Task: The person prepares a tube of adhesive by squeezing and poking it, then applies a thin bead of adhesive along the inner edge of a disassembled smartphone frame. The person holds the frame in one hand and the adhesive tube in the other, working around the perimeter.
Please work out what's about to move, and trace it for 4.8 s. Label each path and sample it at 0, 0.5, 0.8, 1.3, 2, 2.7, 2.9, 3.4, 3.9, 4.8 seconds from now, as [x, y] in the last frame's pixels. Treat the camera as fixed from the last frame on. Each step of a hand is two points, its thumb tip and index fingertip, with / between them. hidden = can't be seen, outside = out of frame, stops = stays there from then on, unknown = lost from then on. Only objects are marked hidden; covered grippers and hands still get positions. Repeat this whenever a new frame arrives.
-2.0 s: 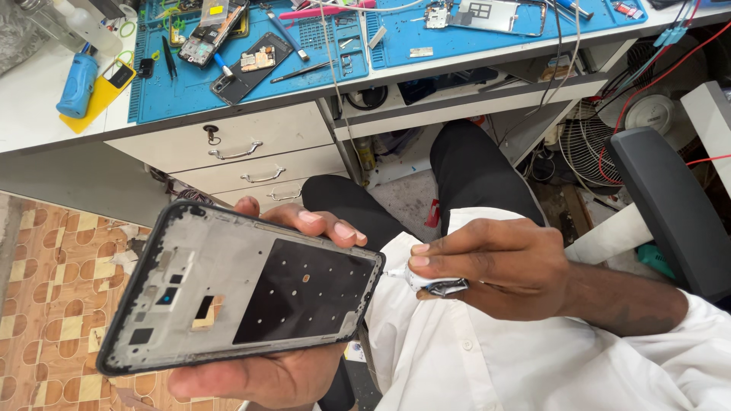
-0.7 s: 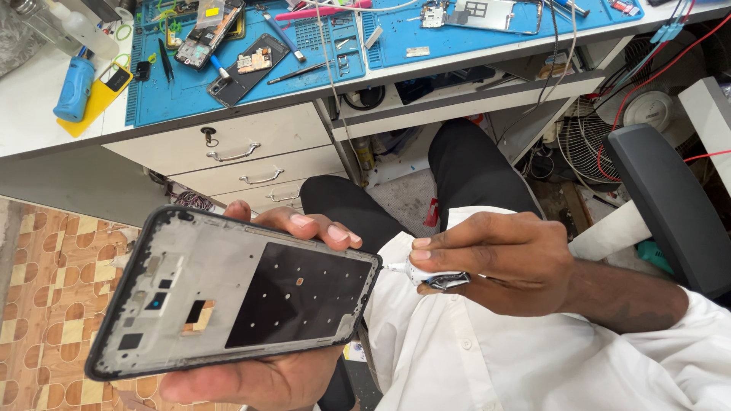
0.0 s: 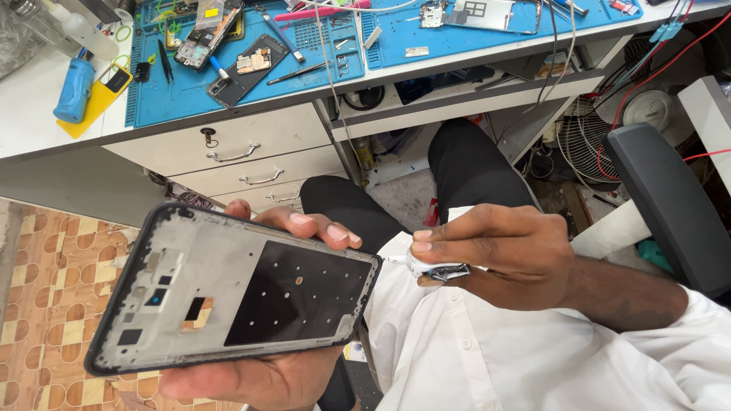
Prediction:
black and silver smartphone frame: [238, 291] [251, 241] [247, 235] [257, 228] [272, 226] [278, 225] [280, 225] [291, 227] stops
crumpled white adhesive tube: [434, 267] [427, 223] [422, 222] [430, 236] [427, 294] [421, 299] [421, 294] [421, 295] [421, 292] [420, 298]
left hand: [147, 404]/[253, 227] [134, 283]/[271, 179] [151, 244]/[270, 165] [170, 223]/[294, 162] [182, 230]/[311, 166] [195, 233]/[292, 167] [198, 230]/[292, 165] [206, 228]/[306, 167] [215, 225]/[303, 163] [217, 226]/[302, 162]
right hand: [429, 283]/[422, 250] [430, 249]/[415, 207] [447, 238]/[406, 205] [441, 253]/[411, 222] [429, 304]/[410, 273] [419, 308]/[404, 278] stops

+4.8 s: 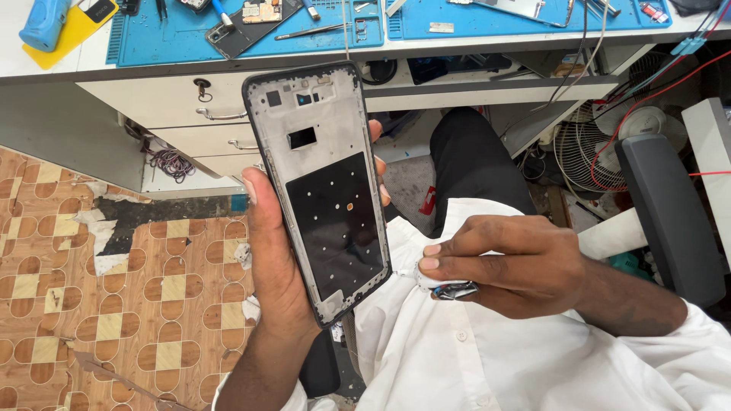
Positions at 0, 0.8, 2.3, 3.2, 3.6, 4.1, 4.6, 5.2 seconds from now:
black and silver smartphone frame: [320, 193] [321, 195] [331, 198] [336, 199] [334, 200] [336, 203] [345, 191] [395, 41]
crumpled white adhesive tube: [441, 284] [441, 275] [445, 276] [446, 269] [444, 271] [445, 271] [473, 219] [475, 73]
left hand: [239, 181]/[334, 125] [241, 180]/[336, 126] [252, 182]/[347, 131] [257, 181]/[356, 132] [256, 181]/[358, 138] [261, 183]/[359, 137] [274, 167]/[367, 135] [353, 6]/[414, 9]
right hand: [439, 292]/[431, 260] [435, 289]/[430, 254] [438, 282]/[434, 250] [439, 278]/[439, 244] [437, 280]/[436, 247] [437, 280]/[438, 242] [461, 234]/[470, 191] [473, 91]/[468, 59]

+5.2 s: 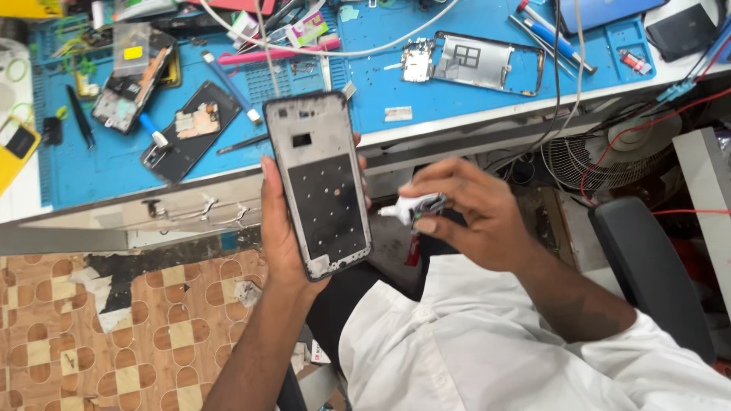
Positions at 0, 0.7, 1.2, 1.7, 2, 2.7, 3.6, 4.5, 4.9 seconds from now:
black and silver smartphone frame: [319, 184] [336, 192] [325, 184] [312, 187] [330, 197] [330, 220] [341, 210] [346, 213] [344, 215]
crumpled white adhesive tube: [416, 209] [421, 234] [422, 234] [426, 240] [437, 253] [415, 270] [417, 259] stops
left hand: [258, 162]/[338, 134] [283, 171]/[345, 148] [276, 174]/[345, 153] [256, 179]/[336, 157] [271, 193]/[347, 164] [269, 212]/[341, 189] [288, 189]/[358, 161] [292, 189]/[360, 166] [292, 190]/[363, 166]
right hand: [417, 229]/[406, 193] [414, 246]/[411, 214] [416, 246]/[416, 216] [418, 253]/[420, 222] [424, 266]/[426, 236] [408, 276]/[408, 252] [413, 266]/[411, 241] stops

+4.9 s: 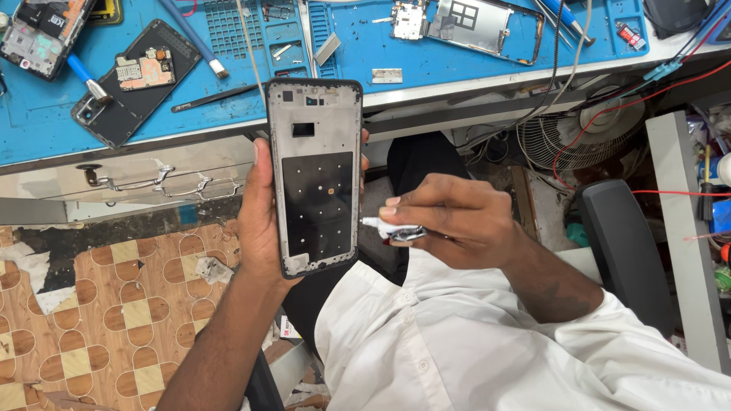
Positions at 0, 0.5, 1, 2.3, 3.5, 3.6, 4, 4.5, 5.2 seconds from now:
black and silver smartphone frame: [315, 176] [319, 177] [321, 180] [326, 182] [331, 186] [333, 187] [334, 188] stops
crumpled white adhesive tube: [396, 231] [401, 228] [404, 223] [404, 219] [413, 210] [411, 211] [415, 206] [417, 200] [419, 194]
left hand: [253, 143]/[338, 121] [257, 146]/[340, 126] [261, 149]/[342, 129] [268, 150]/[350, 137] [275, 153]/[354, 142] [276, 154]/[354, 142] [280, 155]/[356, 148] [279, 155]/[356, 149] [285, 159]/[358, 154]
right hand: [395, 239]/[391, 210] [397, 234]/[394, 204] [397, 232]/[396, 201] [400, 227]/[399, 198] [408, 217]/[410, 187] [408, 217]/[409, 188] [409, 213]/[411, 186] [413, 209]/[413, 181] [415, 207]/[419, 176]

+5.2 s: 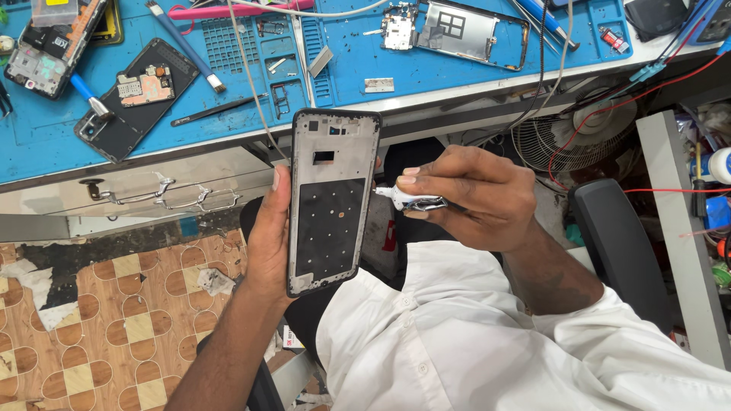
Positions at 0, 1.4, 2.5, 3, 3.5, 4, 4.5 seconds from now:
crumpled white adhesive tube: [412, 200] [412, 206] [417, 188] [422, 183] [426, 179] [427, 175] [432, 171]
right hand: [409, 213]/[412, 182] [409, 215]/[412, 185] [412, 200]/[418, 171] [415, 196]/[421, 165] [418, 194]/[425, 161] [420, 190]/[427, 158] [422, 185]/[433, 154]

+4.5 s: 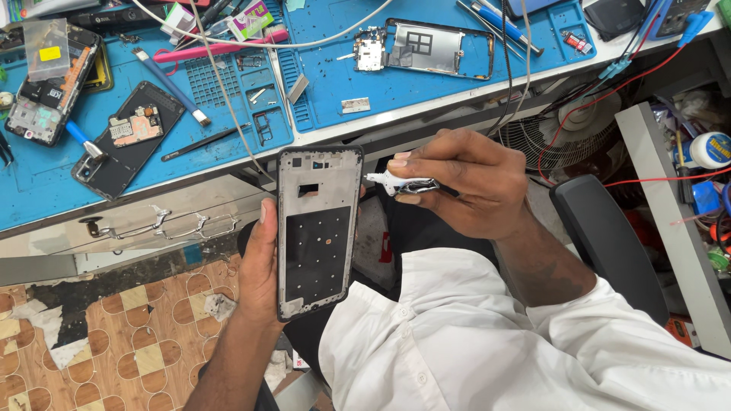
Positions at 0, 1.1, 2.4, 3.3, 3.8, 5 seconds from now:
black and silver smartphone frame: [318, 228] [319, 232] [323, 236] [309, 254] [296, 263] [364, 186]
crumpled white adhesive tube: [404, 183] [411, 175] [418, 166] [381, 179] [357, 184] [436, 118]
left hand: [264, 202]/[332, 184] [269, 206]/[335, 186] [272, 207]/[341, 189] [254, 233]/[309, 222] [241, 241]/[302, 223] [300, 162]/[362, 183]
right hand: [397, 197]/[401, 166] [404, 190]/[409, 158] [407, 183]/[415, 149] [377, 197]/[378, 161] [356, 199]/[355, 162] [436, 148]/[434, 134]

